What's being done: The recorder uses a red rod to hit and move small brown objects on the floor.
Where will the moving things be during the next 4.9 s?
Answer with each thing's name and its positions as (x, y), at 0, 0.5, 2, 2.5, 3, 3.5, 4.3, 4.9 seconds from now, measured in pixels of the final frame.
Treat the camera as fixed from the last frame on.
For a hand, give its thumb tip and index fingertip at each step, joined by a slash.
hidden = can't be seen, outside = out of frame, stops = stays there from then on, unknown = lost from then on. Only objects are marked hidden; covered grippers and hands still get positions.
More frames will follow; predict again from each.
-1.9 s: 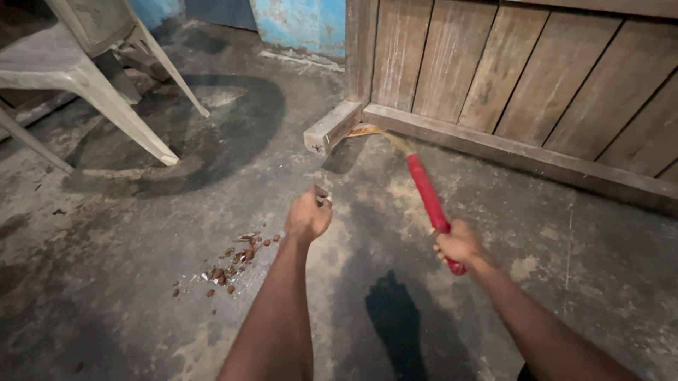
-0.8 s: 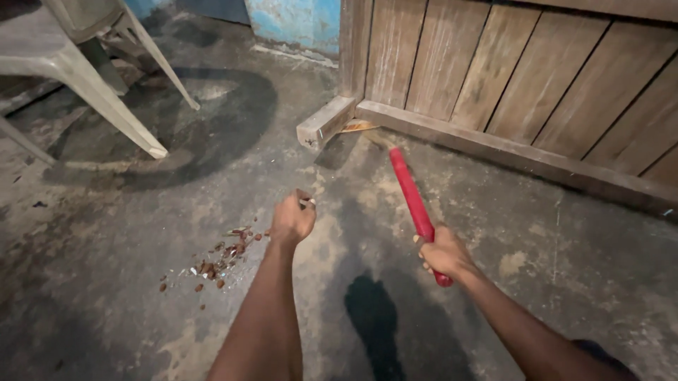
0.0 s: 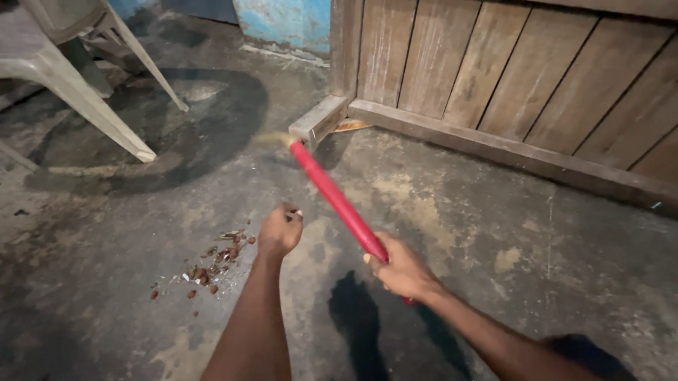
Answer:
red-handled hand broom: (333, 197) (412, 200) (288, 209) (308, 207) (316, 190) (312, 190) (324, 189) (287, 198)
left hand: (299, 214)/(294, 211) (308, 204)/(304, 203) (257, 214)/(255, 205) (255, 213)/(250, 208) (257, 213)/(252, 208) (260, 208)/(256, 203) (262, 209)/(258, 203) (271, 209)/(269, 204)
right hand: (365, 260)/(366, 245) (409, 242)/(412, 256) (312, 270)/(321, 262) (322, 252)/(329, 242) (326, 235)/(333, 225) (327, 237)/(331, 228) (335, 237)/(338, 232) (320, 254)/(318, 240)

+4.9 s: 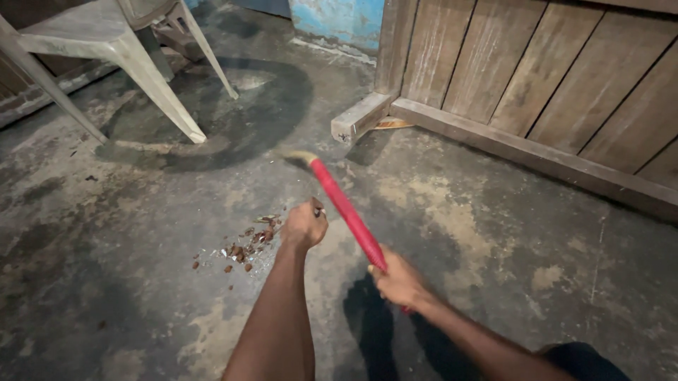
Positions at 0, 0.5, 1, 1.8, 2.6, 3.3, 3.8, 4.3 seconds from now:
red-handled hand broom: (341, 204) (378, 213) (372, 202) (389, 208) (416, 209) (445, 190) (390, 214) (358, 196)
left hand: (323, 213)/(320, 207) (325, 215)/(322, 208) (332, 213)/(329, 207) (337, 215)/(335, 208) (338, 215)/(335, 209) (336, 215)/(334, 209) (336, 218)/(333, 211) (321, 215)/(319, 210)
right hand: (369, 267)/(368, 251) (391, 267)/(394, 258) (390, 262)/(392, 248) (406, 259)/(406, 243) (423, 251)/(426, 257) (442, 237)/(445, 239) (401, 260)/(402, 251) (371, 248)/(373, 238)

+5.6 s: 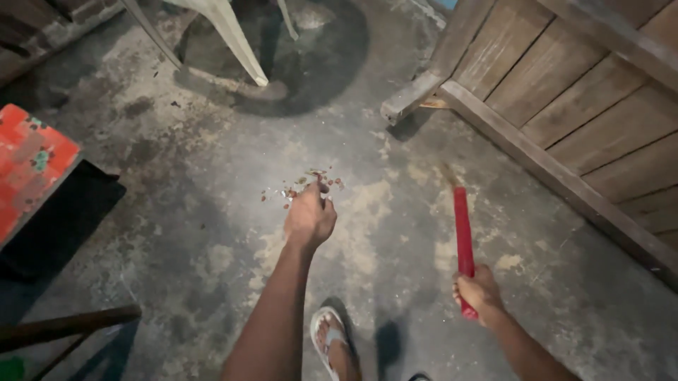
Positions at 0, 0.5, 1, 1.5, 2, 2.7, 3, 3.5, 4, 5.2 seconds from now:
red-handled hand broom: (463, 229) (346, 208) (335, 175) (334, 176) (384, 146) (416, 166) (432, 164) (443, 176) (476, 166) (461, 174)
left hand: (329, 200)/(323, 191) (280, 197)/(277, 188) (257, 189)/(255, 180) (275, 171)/(274, 166) (318, 182)/(310, 178) (379, 211)/(369, 207) (408, 235)/(395, 232) (442, 233)/(427, 231) (459, 193)/(446, 195) (467, 197)/(455, 201)
right hand: (455, 275)/(457, 278) (343, 252)/(344, 252) (336, 224)/(342, 218) (343, 209)/(346, 213) (408, 180)/(410, 181) (452, 179)/(453, 190) (472, 190)/(472, 190) (508, 192)/(507, 190) (529, 143)/(515, 142) (525, 160)/(513, 157)

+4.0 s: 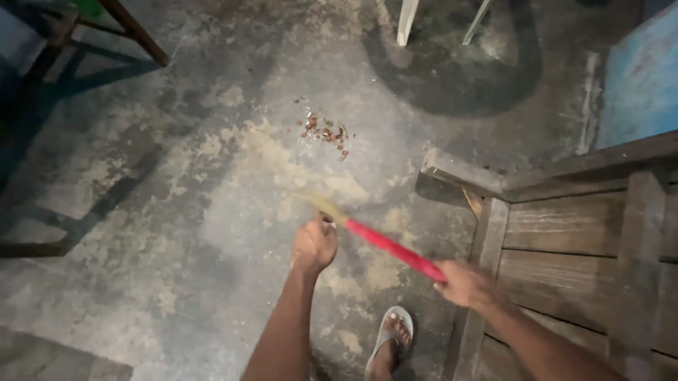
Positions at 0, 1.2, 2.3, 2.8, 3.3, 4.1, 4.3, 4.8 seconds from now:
red-handled hand broom: (387, 246) (352, 221) (383, 179) (342, 214) (408, 175) (350, 175) (307, 193) (303, 201)
pile of small brown bits and white scraps: (325, 132) (325, 132) (325, 132) (325, 132) (367, 104) (375, 103) stops
left hand: (331, 226)/(328, 219) (329, 234)/(324, 228) (330, 218)/(328, 212) (316, 223)/(313, 216) (319, 218)/(316, 213) (285, 211)/(286, 204) (271, 215)/(271, 207) (248, 216)/(250, 208)
right hand: (436, 286)/(432, 272) (397, 277)/(398, 265) (407, 237)/(406, 234) (380, 252)/(378, 242) (432, 221)/(433, 222) (373, 228)/(375, 226) (340, 246)/(341, 238) (334, 245)/(336, 237)

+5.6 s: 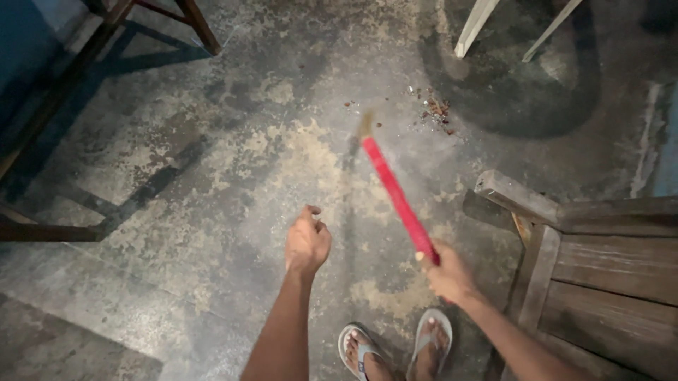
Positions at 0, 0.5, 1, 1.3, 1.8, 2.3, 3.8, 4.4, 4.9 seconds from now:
red-handled hand broom: (394, 190) (370, 215) (467, 177) (428, 167) (443, 181) (444, 157) (383, 161) (314, 189) (386, 161)
left hand: (319, 226)/(316, 212) (320, 220)/(317, 206) (360, 208)/(356, 197) (378, 201)/(372, 190) (372, 199)/(369, 190) (367, 194)/(365, 185) (294, 197)/(293, 189) (273, 202)/(272, 192) (271, 205)/(269, 196)
right hand: (419, 256)/(419, 246) (409, 264)/(410, 251) (487, 227)/(485, 227) (455, 232)/(459, 225) (473, 224)/(474, 222) (465, 208)/(464, 210) (399, 211)/(402, 211) (346, 234)/(348, 226) (397, 202)/(402, 203)

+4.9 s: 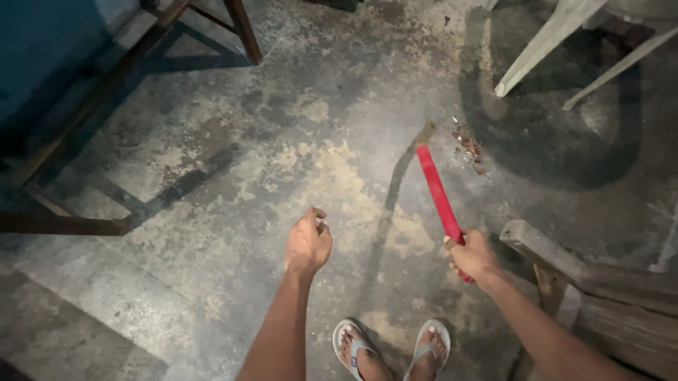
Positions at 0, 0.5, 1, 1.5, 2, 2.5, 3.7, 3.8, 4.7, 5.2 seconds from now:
red-handled hand broom: (439, 195) (345, 205) (412, 197) (450, 156) (346, 175) (410, 168) (432, 116) (434, 115) (398, 118) (373, 149)
left hand: (323, 226)/(321, 216) (320, 217)/(318, 207) (348, 204)/(346, 194) (361, 186)/(358, 179) (333, 189)/(329, 181) (337, 188)/(334, 181) (541, 157)/(522, 140) (534, 142)/(516, 133) (378, 178)/(380, 181) (343, 168)/(341, 170)
right hand: (447, 239)/(449, 240) (379, 261)/(382, 245) (439, 241)/(439, 230) (458, 210)/(464, 199) (386, 227)/(386, 205) (436, 212)/(438, 197) (446, 155)/(452, 142) (451, 155)/(456, 143) (426, 169)/(426, 153) (413, 190)/(408, 171)

